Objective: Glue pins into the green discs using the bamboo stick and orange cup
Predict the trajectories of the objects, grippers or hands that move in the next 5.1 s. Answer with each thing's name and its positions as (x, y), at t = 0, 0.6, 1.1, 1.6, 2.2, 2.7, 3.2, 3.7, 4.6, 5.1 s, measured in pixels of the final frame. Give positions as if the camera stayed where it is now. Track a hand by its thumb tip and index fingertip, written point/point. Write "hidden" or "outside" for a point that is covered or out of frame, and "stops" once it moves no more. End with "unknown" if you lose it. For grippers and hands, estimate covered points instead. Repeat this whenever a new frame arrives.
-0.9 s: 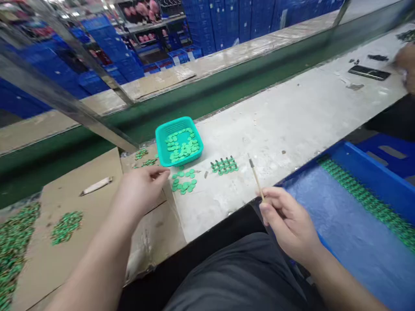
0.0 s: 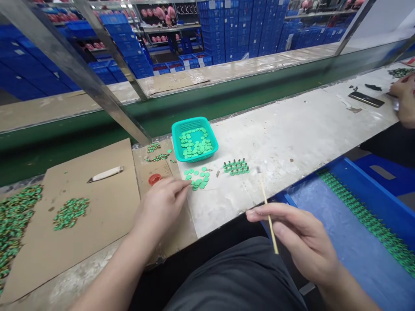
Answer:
bamboo stick with metal tip: (268, 212) (215, 190) (156, 156) (149, 165) (150, 165) (151, 166) (166, 218) (165, 216) stops
small green disc: hidden (168, 223) (158, 224) (162, 224) (162, 223) (161, 222) (165, 222) stops
left hand: (186, 186)/(189, 186) (165, 225)/(169, 223) (151, 246)/(161, 231) (154, 248)/(165, 232) (155, 248)/(163, 231) (151, 249)/(164, 231) (154, 251)/(167, 237) (156, 253)/(167, 241) stops
right hand: (266, 223)/(254, 215) (200, 195)/(211, 198) (145, 171)/(148, 175) (141, 177)/(149, 183) (140, 177)/(149, 185) (138, 180)/(145, 186) (153, 225)/(149, 230) stops

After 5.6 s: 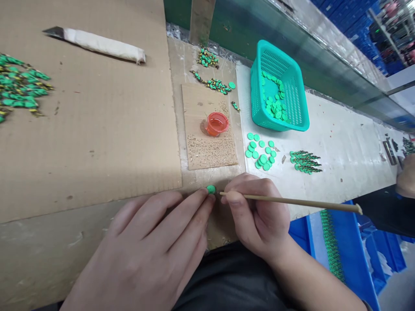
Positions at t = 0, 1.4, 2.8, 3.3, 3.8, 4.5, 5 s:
bamboo stick with metal tip: (285, 200) (281, 184) (283, 205) (334, 219) (265, 230) (289, 243) (285, 245)
small green disc: (211, 188) (211, 188) (212, 188) (211, 189) (214, 197) stops
left hand: (202, 234)/(209, 215) (202, 233)/(210, 209) (201, 232)/(210, 212) (202, 223)/(222, 201) (201, 221)/(216, 208) outside outside
right hand: (225, 197)/(229, 208) (227, 190)/(218, 188) (227, 196)/(216, 198) (267, 196)/(272, 198) (237, 207)/(221, 208) (263, 224)/(247, 231) (260, 236)/(249, 243)

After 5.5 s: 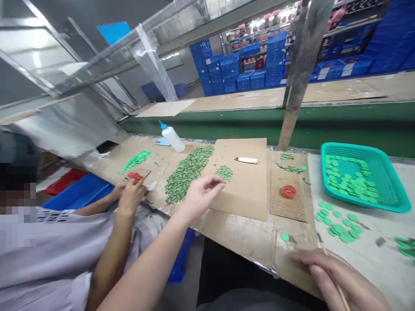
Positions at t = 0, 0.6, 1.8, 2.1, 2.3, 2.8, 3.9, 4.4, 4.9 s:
bamboo stick with metal tip: (334, 278) (323, 261) (338, 253) (323, 222) (340, 220) (318, 205) (344, 233) (332, 226) (312, 225)
small green disc: (285, 238) (285, 238) (285, 238) (285, 238) (285, 238) (285, 238) (285, 238) (286, 228) (285, 231)
green and gold pin: hidden (274, 233) (282, 225) (282, 223) (274, 217) (274, 217) (285, 226) (288, 228) hidden
left hand: (222, 186)/(219, 181) (271, 234)/(278, 205) (289, 225)/(276, 224) (283, 224)/(276, 221) (274, 215)/(269, 215) (276, 215)/(267, 214) (283, 225)/(283, 225) (285, 230)/(289, 232) (285, 226)/(286, 227)
right hand: (308, 262)/(297, 259) (272, 241)/(289, 238) (334, 258)/(317, 213) (334, 253)/(322, 246) (358, 232)/(343, 228) (319, 208)/(316, 213) (321, 230)/(307, 232) (308, 231)/(303, 236) (291, 227)/(289, 232)

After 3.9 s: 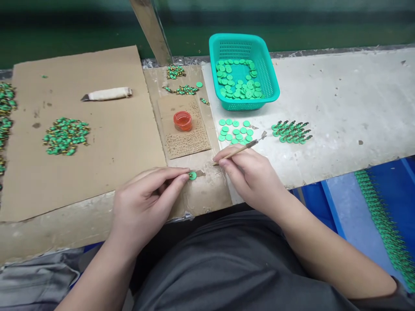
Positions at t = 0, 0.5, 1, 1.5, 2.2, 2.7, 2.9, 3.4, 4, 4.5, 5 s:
bamboo stick with metal tip: (240, 150) (230, 149) (212, 158) (210, 158) (201, 163) (213, 145) (206, 143) (200, 146) (255, 159) (255, 179) (263, 167)
small green disc: (193, 175) (194, 175) (195, 179) hidden hidden (195, 177) (195, 177) (192, 185) (187, 197) (184, 215) (214, 179)
green and gold pin: (189, 174) (193, 175) hidden hidden hidden (193, 176) (193, 176) (188, 182) (180, 190) (177, 201) (212, 177)
left hand: (186, 175)/(190, 174) (190, 178)/(195, 178) (188, 174)/(192, 174) (188, 175)/(192, 176) (186, 177)/(192, 179) (189, 176)/(194, 178) (189, 177)/(194, 178) (189, 177)/(192, 178) (182, 182)/(180, 186) (173, 191)/(184, 189) (207, 183)/(215, 181)
right hand: (221, 159)/(210, 168) (209, 167)/(207, 174) (189, 174)/(192, 180) (187, 173)/(196, 183) (186, 175)/(187, 184) (196, 166)/(206, 178) (186, 166)/(200, 178) (182, 170)/(190, 179) (217, 178)/(229, 192) (231, 189)/(233, 205) (238, 178)/(245, 196)

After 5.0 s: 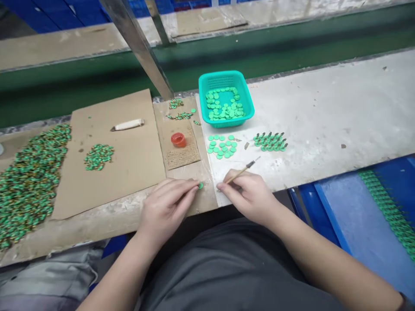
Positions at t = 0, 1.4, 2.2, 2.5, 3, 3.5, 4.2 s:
bamboo stick with metal tip: (239, 174) (219, 162) (210, 166) (281, 171) (324, 182) (338, 178) (314, 168)
small green disc: (201, 186) (203, 187) (202, 186) (202, 186) (256, 154) hidden hidden
green and gold pin: (198, 184) (201, 186) (200, 184) (200, 183) (254, 144) hidden hidden
left hand: (194, 188)/(201, 187) (197, 188)/(201, 189) (198, 188)/(198, 192) (198, 191)/(198, 184) (254, 148)/(250, 151) (261, 143)/(257, 145) (233, 140)/(225, 136)
right hand: (217, 183)/(225, 199) (196, 179)/(208, 192) (191, 182)/(205, 194) (241, 180)/(246, 194) (294, 179)/(291, 191) (307, 174)/(307, 185) (313, 190)/(314, 166)

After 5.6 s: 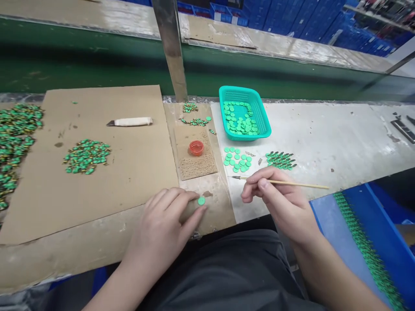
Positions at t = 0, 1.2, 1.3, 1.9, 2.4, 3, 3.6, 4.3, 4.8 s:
bamboo stick with metal tip: (282, 182) (259, 155) (256, 140) (211, 125) (212, 122) (235, 191) (235, 198) (231, 189) (206, 121)
left hand: (202, 205)/(197, 202) (193, 220)/(203, 209) (192, 221)/(204, 208) (193, 221)/(200, 212) (192, 221)/(201, 211) (195, 227)/(203, 210) (196, 226)/(206, 209) (195, 224)/(205, 205) (190, 225)/(204, 208)
right hand: (257, 179)/(249, 185) (228, 157)/(219, 162) (220, 147)/(214, 156) (190, 134)/(198, 147) (189, 134)/(198, 145) (205, 193)/(207, 201) (200, 197)/(206, 207) (204, 192)/(205, 197) (186, 131)/(200, 144)

